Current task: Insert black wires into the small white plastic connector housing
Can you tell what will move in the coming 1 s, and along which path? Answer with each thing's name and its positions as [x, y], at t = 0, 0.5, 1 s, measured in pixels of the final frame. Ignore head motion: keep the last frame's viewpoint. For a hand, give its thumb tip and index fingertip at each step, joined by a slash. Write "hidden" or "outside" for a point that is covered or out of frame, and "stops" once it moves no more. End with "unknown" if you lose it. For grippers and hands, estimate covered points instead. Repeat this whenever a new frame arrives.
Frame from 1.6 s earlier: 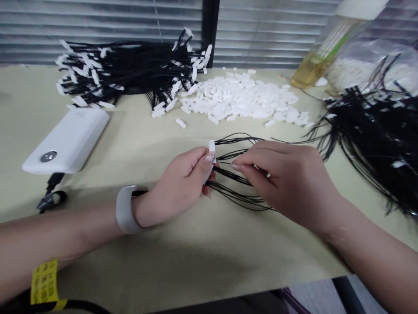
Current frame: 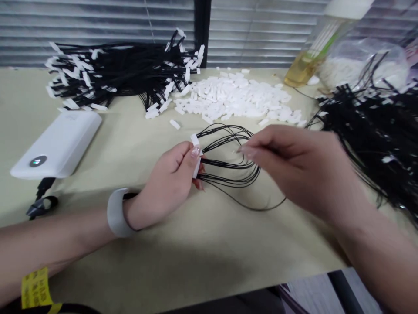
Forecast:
black wire harness with white connector housings: [225, 160] [223, 171] [224, 176]
left hand: [203, 149]/[202, 166] [210, 160]/[207, 178] [211, 165]/[208, 183]
right hand: [253, 152]/[248, 156] [229, 162]/[233, 177] [225, 164]/[231, 180]

